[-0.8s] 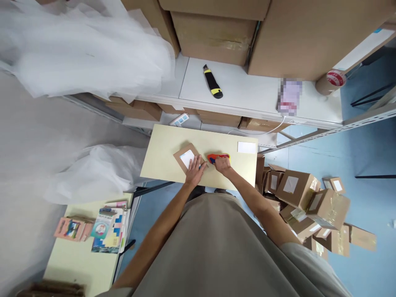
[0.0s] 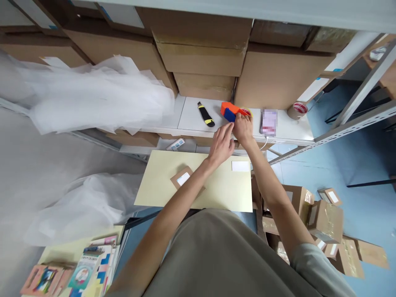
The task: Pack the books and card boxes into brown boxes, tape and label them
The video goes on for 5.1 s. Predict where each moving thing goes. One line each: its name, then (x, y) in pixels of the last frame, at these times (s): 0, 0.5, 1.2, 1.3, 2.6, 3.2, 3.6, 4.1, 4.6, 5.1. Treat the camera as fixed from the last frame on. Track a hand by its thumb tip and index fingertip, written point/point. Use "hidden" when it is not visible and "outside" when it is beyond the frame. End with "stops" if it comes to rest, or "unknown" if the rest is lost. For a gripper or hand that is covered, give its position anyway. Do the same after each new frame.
small brown cardboard box: (186, 181) (191, 184) (192, 177) (192, 180) (204, 175) stops
white adhesive label: (241, 166) (241, 166) (241, 166) (241, 166) (241, 166) (241, 166) (241, 165) (242, 164) (254, 162) (254, 165)
left hand: (232, 139)/(236, 123) (186, 173)/(184, 169) (181, 173)/(182, 174) (181, 176)/(182, 178) (188, 186)/(189, 179) (233, 171)/(232, 166) (235, 170)/(232, 165) (237, 163)/(236, 166) (244, 169)/(247, 164) (243, 170)/(247, 165)
right hand: (235, 120)/(236, 114) (210, 184)/(210, 189) (211, 181)/(209, 184) (210, 181)/(209, 186) (234, 181)/(235, 181) (249, 169)/(248, 169) (248, 168)/(247, 169) (243, 169)/(244, 166) (257, 164)/(257, 165) (259, 166)/(258, 171)

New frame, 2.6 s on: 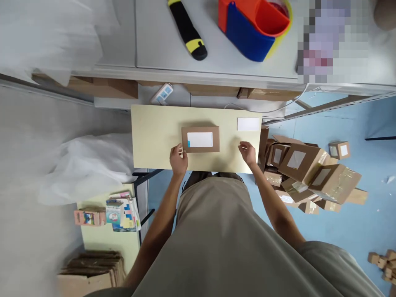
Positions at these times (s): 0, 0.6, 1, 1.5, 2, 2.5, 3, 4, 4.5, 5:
white adhesive label: (248, 124) (248, 124) (248, 123) (250, 122) (267, 121) (265, 124) (276, 132) (201, 146) (147, 165) (165, 169)
left hand: (182, 152)/(183, 143) (237, 131)/(236, 123) (239, 129)/(236, 123) (244, 121)/(242, 125) (252, 129)/(256, 122) (250, 129)/(256, 122) (252, 137)/(256, 127) (191, 162)/(192, 164) (161, 170)/(164, 170) (162, 167)/(163, 169)
right hand: (237, 145)/(238, 144) (257, 129)/(256, 128) (256, 127)/(255, 127) (250, 128)/(252, 124) (271, 124)/(270, 124) (272, 125)/(268, 131) (283, 134)/(277, 141) (225, 138)/(226, 150) (157, 171)/(160, 171) (178, 174)/(180, 177)

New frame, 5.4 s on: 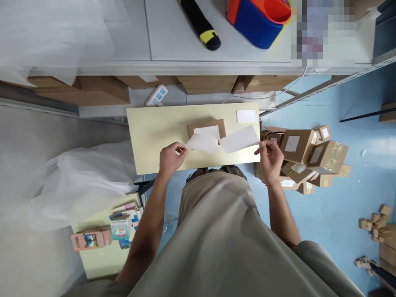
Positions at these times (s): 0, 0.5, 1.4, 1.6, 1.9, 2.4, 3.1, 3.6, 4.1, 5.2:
white adhesive label: (239, 139) (309, 129) (324, 137) (321, 136) (318, 138) (292, 136) (235, 146) (207, 141) (208, 134) (207, 134)
label backing paper: (202, 143) (265, 136) (279, 128) (282, 133) hidden hidden hidden hidden hidden hidden
left hand: (185, 150)/(186, 150) (264, 141)/(265, 141) (279, 133)/(276, 131) (282, 130)/(280, 131) (290, 124)/(285, 128) (293, 139)/(279, 143) (232, 152)/(224, 155) (197, 142)/(195, 147) (197, 136)/(199, 140) (197, 135)/(198, 138)
right hand: (262, 142)/(259, 148) (324, 134)/(315, 141) (334, 140)/(324, 145) (332, 140)/(322, 144) (328, 141)/(319, 146) (284, 147)/(280, 150) (251, 145)/(247, 148) (220, 142)/(223, 148) (220, 136)/(222, 141) (216, 134)/(216, 136)

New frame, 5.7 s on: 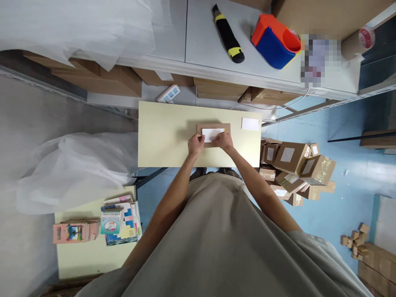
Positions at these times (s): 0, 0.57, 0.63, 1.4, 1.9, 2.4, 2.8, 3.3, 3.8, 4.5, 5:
small brown cardboard box: (213, 134) (213, 134) (213, 134) (213, 134) (213, 134) (212, 134) (230, 146) (235, 151) (233, 151) (263, 195) (270, 206)
left hand: (204, 135)/(204, 138) (203, 137)/(204, 138) (203, 137)/(204, 138) (203, 142)/(202, 140) (203, 141)/(202, 139) (202, 153)/(199, 142) (215, 146)/(213, 146) (222, 149)/(217, 149) (222, 155)/(218, 154) (251, 197)/(248, 193) (258, 209)/(255, 206)
right hand: (213, 140)/(214, 141) (207, 139)/(207, 138) (207, 139)/(208, 138) (205, 136)/(207, 138) (202, 133)/(207, 133) (228, 147)/(226, 141) (248, 145)/(244, 146) (255, 150)/(249, 150) (250, 152)/(245, 150) (283, 202)/(276, 197) (288, 209)/(281, 206)

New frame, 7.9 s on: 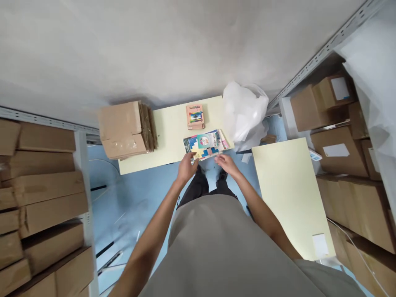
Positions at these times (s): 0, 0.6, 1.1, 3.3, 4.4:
teal and white book: (204, 142) (200, 146) (196, 115) (204, 138) (218, 121)
left hand: (201, 159)/(198, 156) (202, 140)/(200, 139) (192, 116)/(191, 115) (200, 131)/(200, 133) (212, 121)/(213, 119)
right hand: (214, 159)/(215, 159) (204, 143)/(207, 145) (196, 112)/(201, 112) (201, 131)/(210, 130) (217, 122)/(223, 125)

